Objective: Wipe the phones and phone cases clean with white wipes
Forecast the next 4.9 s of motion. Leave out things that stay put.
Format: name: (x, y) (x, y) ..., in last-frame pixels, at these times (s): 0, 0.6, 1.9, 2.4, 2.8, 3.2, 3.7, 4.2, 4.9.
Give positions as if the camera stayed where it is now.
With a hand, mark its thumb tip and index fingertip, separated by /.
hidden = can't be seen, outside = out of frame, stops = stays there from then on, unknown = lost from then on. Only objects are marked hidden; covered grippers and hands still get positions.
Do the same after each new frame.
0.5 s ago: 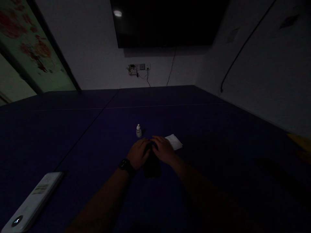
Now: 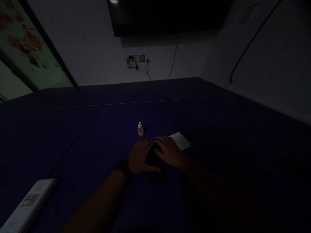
white wipe: (180, 140) (180, 140) (180, 140) (180, 140) (180, 140) (180, 140) (180, 140) (175, 140) (174, 144)
left hand: (160, 173)/(155, 143) (159, 172)/(157, 142) (159, 160)/(152, 141) (158, 160)/(153, 142) (149, 148)/(149, 140) (146, 147)/(147, 143) stops
right hand: (155, 149)/(152, 143) (156, 146)/(153, 143) (157, 148)/(152, 141) (157, 148)/(152, 141) (156, 148)/(152, 141) (157, 146)/(157, 140) (157, 142)/(156, 136) (169, 137)/(171, 135) (174, 134)/(172, 129)

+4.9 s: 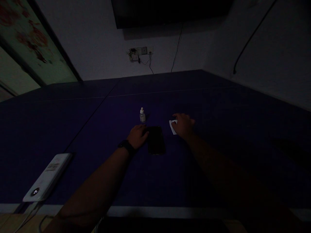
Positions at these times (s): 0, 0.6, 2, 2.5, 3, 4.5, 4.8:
blue smartphone: (156, 140) (156, 140) (154, 141) (145, 134) (146, 135) (156, 132) (155, 135)
left hand: (148, 132)/(149, 129) (147, 132)/(149, 128) (149, 130)/(152, 130) (140, 123)/(150, 126) (140, 123)/(148, 129) (148, 125)/(153, 122) (150, 130)/(154, 128)
right hand: (174, 121)/(173, 116) (164, 133)/(157, 124) (159, 159)/(151, 128) (149, 147)/(151, 120) (156, 134)/(150, 134) (165, 121)/(157, 122) (160, 127)/(153, 130)

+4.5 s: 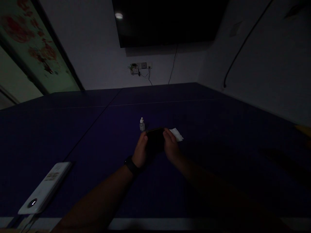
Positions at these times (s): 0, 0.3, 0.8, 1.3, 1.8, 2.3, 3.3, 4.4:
blue smartphone: (155, 140) (154, 144) (153, 150) (153, 153) (152, 151) (153, 153) (154, 149) (152, 149)
left hand: (148, 134)/(152, 132) (150, 139)/(153, 137) (153, 143)/(150, 150) (154, 146)/(149, 154) (150, 145)/(149, 152) (151, 150)/(151, 154) (154, 151)/(150, 157) (152, 148)/(148, 156)
right hand: (163, 131)/(156, 131) (159, 136)/(153, 139) (153, 144)/(152, 150) (153, 149)/(152, 154) (154, 146)/(154, 153) (154, 150)/(155, 154) (156, 148)/(154, 153) (151, 148)/(152, 152)

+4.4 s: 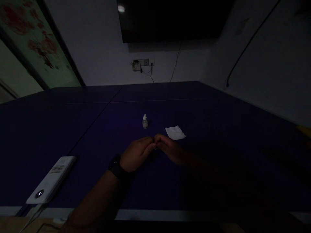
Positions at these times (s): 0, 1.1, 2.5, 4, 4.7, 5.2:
blue smartphone: (155, 145) (160, 150) (167, 153) (170, 149) (164, 152) (163, 151)
patterned phone case: hidden hidden hidden (153, 151) (142, 150) (143, 152)
left hand: (156, 144)/(152, 152) (159, 144)/(153, 153) (166, 143)/(160, 146) (151, 148)/(150, 143) (140, 136)/(140, 134) (139, 138)/(143, 137)
right hand: (156, 143)/(155, 148) (162, 147)/(161, 146) (154, 153)/(165, 147) (170, 132)/(161, 132) (162, 133)/(158, 139) (161, 137)/(163, 138)

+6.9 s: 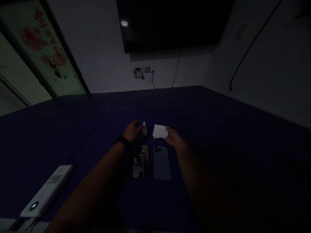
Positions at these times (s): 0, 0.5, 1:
white dropper cap: (144, 124) (145, 113) (158, 120)
left hand: (143, 127)/(142, 124) (145, 111)/(145, 113) (159, 117)/(160, 119)

